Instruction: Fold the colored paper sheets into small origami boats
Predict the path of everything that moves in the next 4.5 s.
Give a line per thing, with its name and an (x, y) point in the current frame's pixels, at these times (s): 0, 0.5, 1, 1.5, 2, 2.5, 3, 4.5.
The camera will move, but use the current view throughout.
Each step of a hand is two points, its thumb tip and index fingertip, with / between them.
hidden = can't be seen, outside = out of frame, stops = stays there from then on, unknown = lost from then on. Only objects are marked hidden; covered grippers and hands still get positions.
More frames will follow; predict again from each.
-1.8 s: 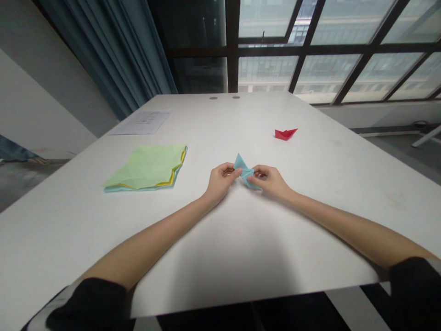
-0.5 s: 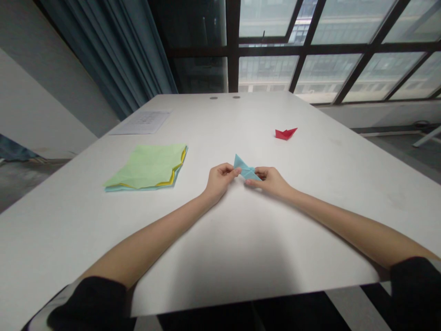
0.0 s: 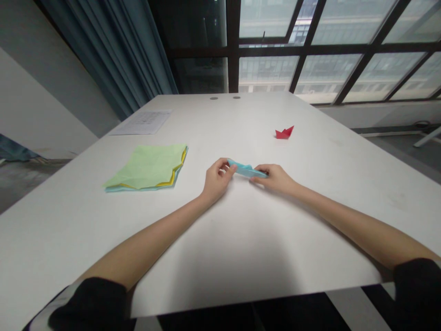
light blue origami boat: (247, 170) (248, 175) (242, 177) (241, 180) (241, 179) (277, 145) (284, 142) (287, 139)
left hand: (236, 166)/(234, 165) (233, 175)/(238, 172) (234, 179)/(238, 176) (237, 182)/(238, 175) (237, 180)/(237, 170) (237, 184)/(236, 174) (237, 184)/(237, 174) (242, 187)/(238, 169)
right hand: (252, 180)/(252, 179) (252, 184)/(248, 174) (244, 178)/(245, 175) (246, 177)/(246, 177) (247, 176)/(245, 176) (282, 147)/(280, 144) (288, 144)/(287, 141) (251, 191)/(246, 169)

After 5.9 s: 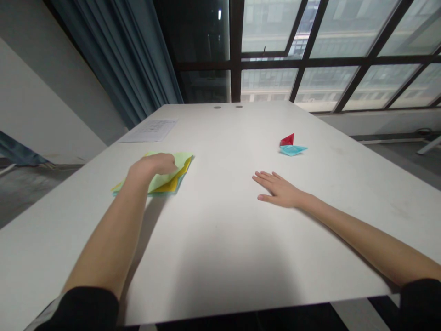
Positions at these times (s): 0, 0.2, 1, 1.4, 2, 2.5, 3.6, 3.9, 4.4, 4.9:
light green paper sheet: (156, 176) (166, 172) (226, 183) (238, 187) (246, 184) (253, 179) stops
left hand: (175, 172)/(173, 172) (179, 156)/(176, 155) (241, 187)/(242, 186) (249, 205)/(246, 180) (247, 191)/(242, 175) unknown

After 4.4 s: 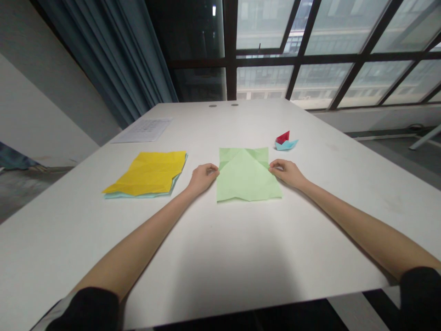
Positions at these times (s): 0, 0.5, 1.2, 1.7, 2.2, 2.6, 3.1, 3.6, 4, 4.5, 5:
light green paper sheet: (247, 175) (247, 178) (247, 182) (246, 185) (245, 183) (245, 184) (244, 184) (248, 184) (251, 182) (246, 180) (245, 176)
left hand: (218, 172)/(218, 172) (216, 175)/(220, 173) (232, 179)/(234, 179) (242, 189)/(244, 176) (241, 191)/(236, 173) (236, 192)/(231, 173) (235, 193)/(230, 173) (233, 169)/(231, 156) (239, 186)/(234, 186) (238, 189)/(235, 184) (224, 178)/(219, 165)
right hand: (270, 169)/(270, 169) (272, 171)/(269, 170) (269, 172)/(260, 173) (249, 189)/(243, 175) (251, 193)/(247, 173) (262, 199)/(254, 171) (261, 189)/(254, 180) (262, 167)/(262, 170) (270, 164)/(268, 165) (270, 179)/(256, 176) (264, 177)/(260, 172)

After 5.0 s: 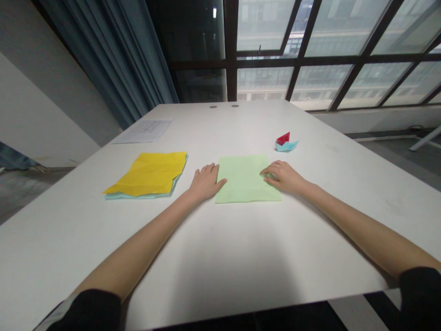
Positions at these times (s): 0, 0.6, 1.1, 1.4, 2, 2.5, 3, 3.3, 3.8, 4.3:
light green paper sheet: (246, 177) (245, 181) (247, 179) (247, 179) (246, 186) stops
left hand: (225, 179)/(220, 167) (222, 179)/(221, 174) (221, 176)/(223, 172) (220, 175)/(223, 171) (213, 179)/(225, 180) (238, 188)/(241, 178) (244, 196)/(245, 177) (246, 197)/(241, 177) unknown
right hand: (265, 179)/(261, 174) (266, 178)/(266, 167) (268, 176)/(267, 164) (269, 174)/(266, 171) (271, 176)/(264, 176) (259, 180)/(252, 174) (252, 193)/(246, 176) (252, 196)/(248, 176) (268, 206)/(255, 174) (266, 197)/(259, 181)

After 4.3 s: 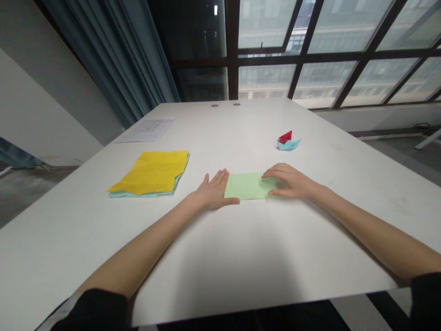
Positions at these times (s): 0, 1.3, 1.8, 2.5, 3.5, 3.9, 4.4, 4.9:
light green paper sheet: (248, 186) (252, 182) (253, 179) (250, 179) (250, 177) (251, 180) (252, 186) (253, 185)
right hand: (270, 197)/(262, 180) (278, 165)/(276, 167) (279, 168)/(278, 169) (275, 175)/(274, 167) (279, 173)/(277, 165) (281, 172)/(278, 171) (286, 172)/(275, 175) (262, 185)/(255, 179)

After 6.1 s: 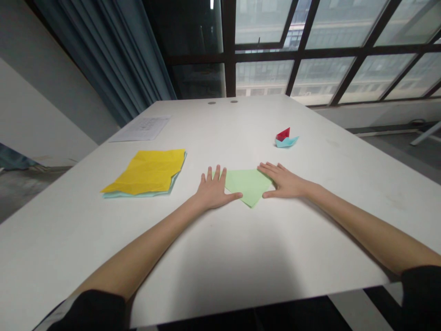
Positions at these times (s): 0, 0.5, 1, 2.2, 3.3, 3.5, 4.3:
light green paper sheet: (246, 184) (246, 184) (246, 185) (257, 175) (245, 179) stops
right hand: (263, 197)/(257, 168) (264, 199)/(256, 176) (265, 196)/(258, 180) (276, 157)/(276, 158) (268, 173)/(267, 168) (268, 172)/(267, 165) (272, 167)/(269, 162)

